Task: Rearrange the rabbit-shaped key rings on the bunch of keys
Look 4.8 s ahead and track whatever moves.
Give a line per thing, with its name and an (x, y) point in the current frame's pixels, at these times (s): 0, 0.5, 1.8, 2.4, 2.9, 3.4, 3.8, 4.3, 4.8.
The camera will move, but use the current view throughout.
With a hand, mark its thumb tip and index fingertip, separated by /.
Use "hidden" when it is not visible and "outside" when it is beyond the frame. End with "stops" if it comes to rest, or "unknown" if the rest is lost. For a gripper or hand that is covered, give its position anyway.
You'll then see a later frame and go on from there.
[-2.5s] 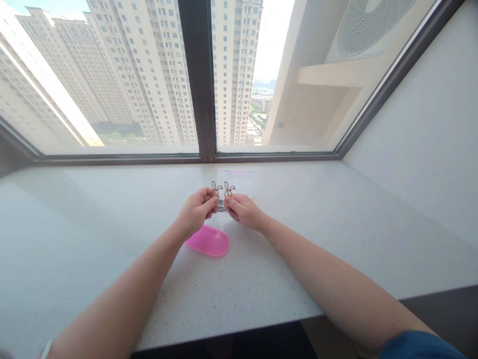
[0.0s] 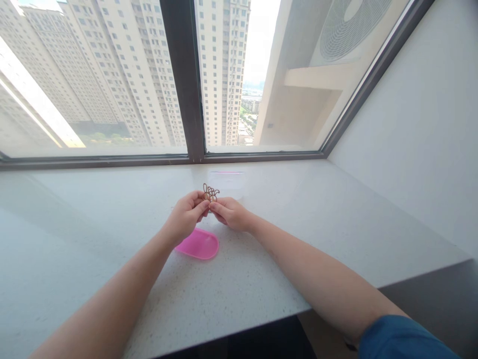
right hand: (210, 203)/(209, 217) (210, 203)/(208, 218) (215, 198)/(223, 210) (213, 202)/(221, 215) stops

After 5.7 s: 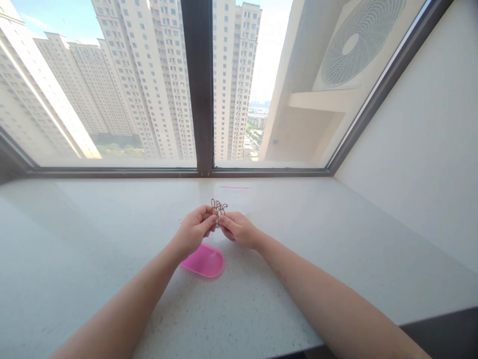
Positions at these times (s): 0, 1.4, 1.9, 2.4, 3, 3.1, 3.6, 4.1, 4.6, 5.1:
right hand: (219, 217)/(222, 231) (220, 216)/(227, 231) (220, 216)/(227, 229) (221, 217)/(222, 229) (218, 221)/(218, 226) (219, 219)/(219, 224) (214, 226)/(217, 234) (216, 225)/(221, 225) (219, 218)/(221, 217) (218, 219)/(222, 217)

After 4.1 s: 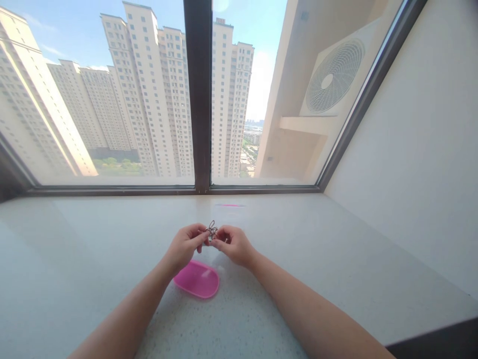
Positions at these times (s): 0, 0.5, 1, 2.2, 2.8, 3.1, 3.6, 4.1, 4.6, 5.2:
brown rabbit-shaped wire ring: (211, 228) (204, 227) (204, 222) (200, 229) (203, 225) (203, 226) (207, 230) (206, 228) stops
left hand: (212, 232)/(211, 239) (213, 233)/(209, 236) (209, 229)/(207, 233) (208, 229)/(208, 232) (209, 231)/(205, 217) (209, 232)/(204, 216) (210, 235)/(211, 224) (208, 234)/(210, 221) (209, 233)/(209, 217) (209, 234)/(208, 215)
right hand: (212, 243)/(216, 243) (215, 236)/(217, 235) (214, 237)/(218, 235) (208, 248)/(209, 244) (219, 233)/(213, 233) (217, 235)/(211, 235) (218, 235)/(213, 237) (218, 236)/(213, 238) (218, 236)/(213, 238) (218, 236)/(214, 231)

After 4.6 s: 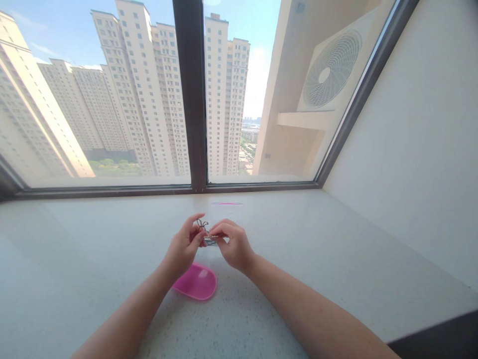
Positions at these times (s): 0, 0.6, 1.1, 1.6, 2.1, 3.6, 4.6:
brown rabbit-shaped wire ring: (211, 235) (212, 231) (213, 232) (214, 232) (215, 233) (215, 228) (218, 226)
left hand: (205, 233)/(205, 217) (206, 234)/(204, 214) (207, 232)/(203, 214) (207, 231)/(204, 218) (206, 229)/(203, 218) (204, 230)/(202, 218) (203, 228)/(203, 226)
right hand: (215, 236)/(210, 238) (216, 236)/(211, 231) (217, 235)/(211, 234) (216, 236)/(211, 236) (217, 236)/(211, 234) (214, 237)/(211, 228) (216, 235)/(216, 225)

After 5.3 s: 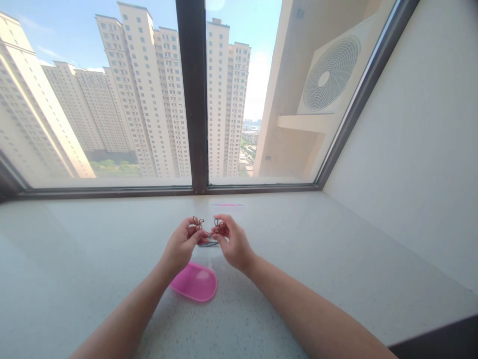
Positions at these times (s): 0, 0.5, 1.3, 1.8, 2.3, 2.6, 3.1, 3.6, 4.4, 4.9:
left hand: (206, 229)/(201, 226) (203, 226)/(198, 216) (204, 228)/(197, 208) (204, 229)/(203, 231) (204, 229)/(204, 230) stops
right hand: (216, 236)/(214, 218) (216, 235)/(216, 216) (216, 238)/(216, 216) (214, 239)/(213, 219) (213, 241)/(214, 217) (213, 241)/(213, 220) (214, 239)/(213, 226) (215, 236)/(216, 232) stops

